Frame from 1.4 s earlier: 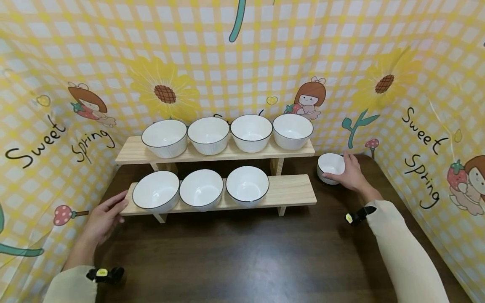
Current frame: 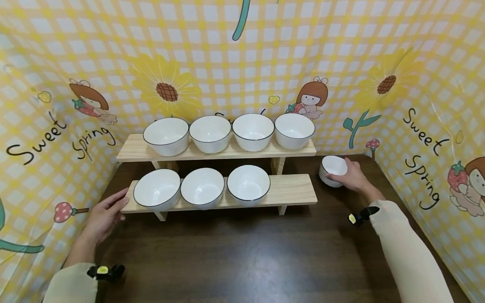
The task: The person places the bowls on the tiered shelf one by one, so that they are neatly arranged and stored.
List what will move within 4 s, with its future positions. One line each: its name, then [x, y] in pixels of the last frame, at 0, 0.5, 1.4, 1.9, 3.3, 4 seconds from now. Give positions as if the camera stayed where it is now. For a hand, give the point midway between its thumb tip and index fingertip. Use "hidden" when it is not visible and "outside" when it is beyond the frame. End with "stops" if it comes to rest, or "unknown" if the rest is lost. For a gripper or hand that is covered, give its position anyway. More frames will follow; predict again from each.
white bowl with dark rim: [333, 170] [340, 173] [339, 179] [326, 180] [290, 184] [289, 183]
right hand: [325, 168] [331, 169] [330, 175] [317, 178] [281, 180] [281, 179]

